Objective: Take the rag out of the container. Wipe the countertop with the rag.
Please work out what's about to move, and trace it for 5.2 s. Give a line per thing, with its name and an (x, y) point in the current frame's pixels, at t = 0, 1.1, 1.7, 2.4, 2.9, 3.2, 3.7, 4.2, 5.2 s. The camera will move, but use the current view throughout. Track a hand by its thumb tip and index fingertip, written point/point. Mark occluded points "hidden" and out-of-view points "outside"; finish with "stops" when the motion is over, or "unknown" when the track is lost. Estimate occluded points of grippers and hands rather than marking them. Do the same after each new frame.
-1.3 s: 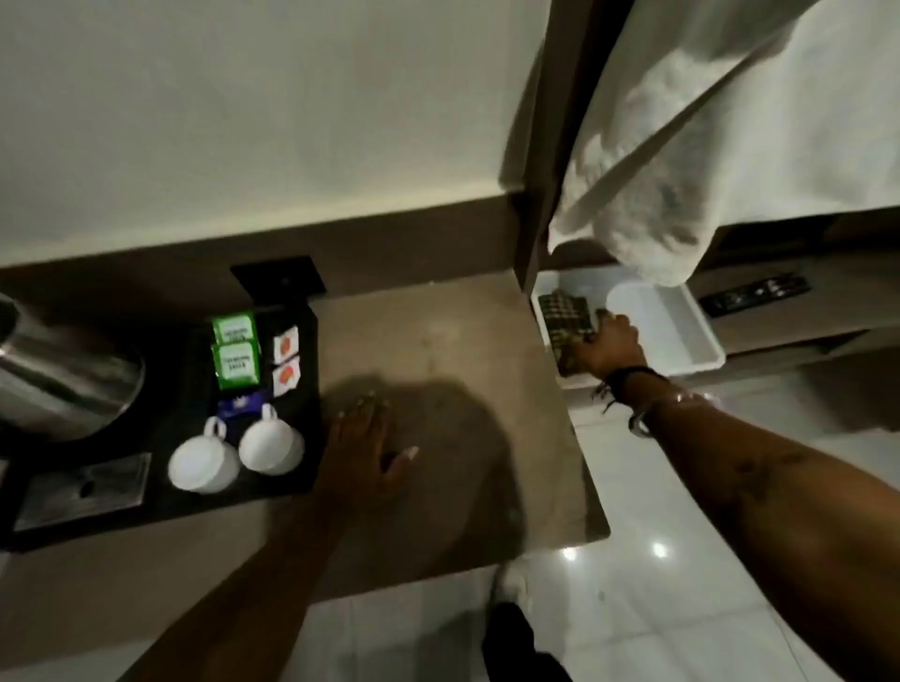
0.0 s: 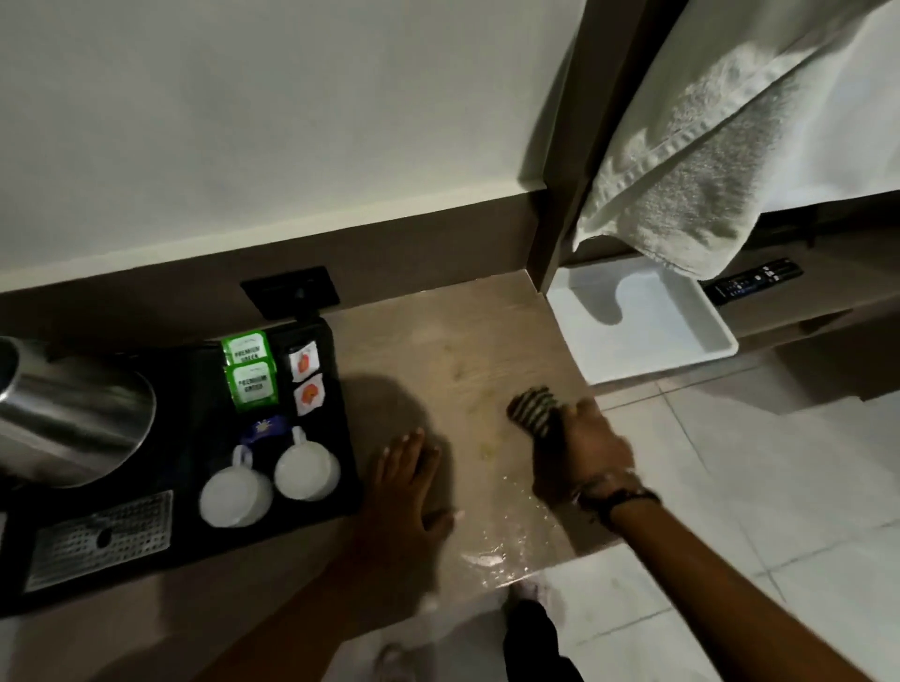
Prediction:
checkered rag: (541, 419) (490, 387) (417, 408) (460, 417) (375, 384) (532, 349) (549, 412) (578, 475) (442, 522)
left hand: (461, 512)/(436, 443) (402, 593)/(424, 552) (402, 595)/(424, 555) (406, 590)/(425, 545) (406, 580)/(426, 538) (406, 586)/(424, 540) (407, 594)/(428, 547) (402, 596)/(420, 553) (359, 618)/(389, 572)
right hand: (542, 458)/(547, 410) (454, 411)/(494, 374) (397, 439)/(421, 395) (443, 455)/(454, 413) (368, 420)/(370, 380) (493, 350)/(532, 333) (520, 429)/(547, 401) (548, 496)/(573, 464) (425, 559)/(438, 514)

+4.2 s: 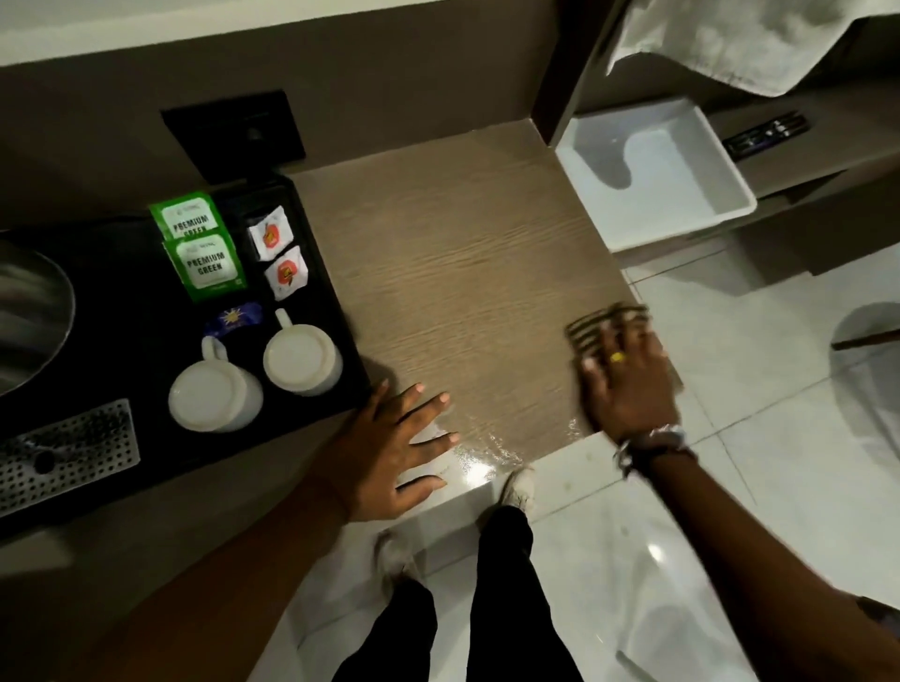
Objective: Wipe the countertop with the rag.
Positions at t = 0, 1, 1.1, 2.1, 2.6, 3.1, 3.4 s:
checkered rag: (610, 339) (470, 401) (557, 363) (477, 355) (405, 274) (469, 150) (407, 302)
left hand: (438, 478)/(448, 435) (394, 505)/(418, 457) (396, 506)/(421, 457) (396, 505)/(421, 455) (405, 503)/(426, 453) (405, 503)/(421, 458) (398, 503)/(420, 455)
right hand: (581, 363)/(600, 331) (459, 439)/(462, 395) (536, 395)/(546, 360) (462, 402)/(468, 352) (387, 312)/(400, 270) (430, 172)/(460, 149) (404, 345)/(399, 294)

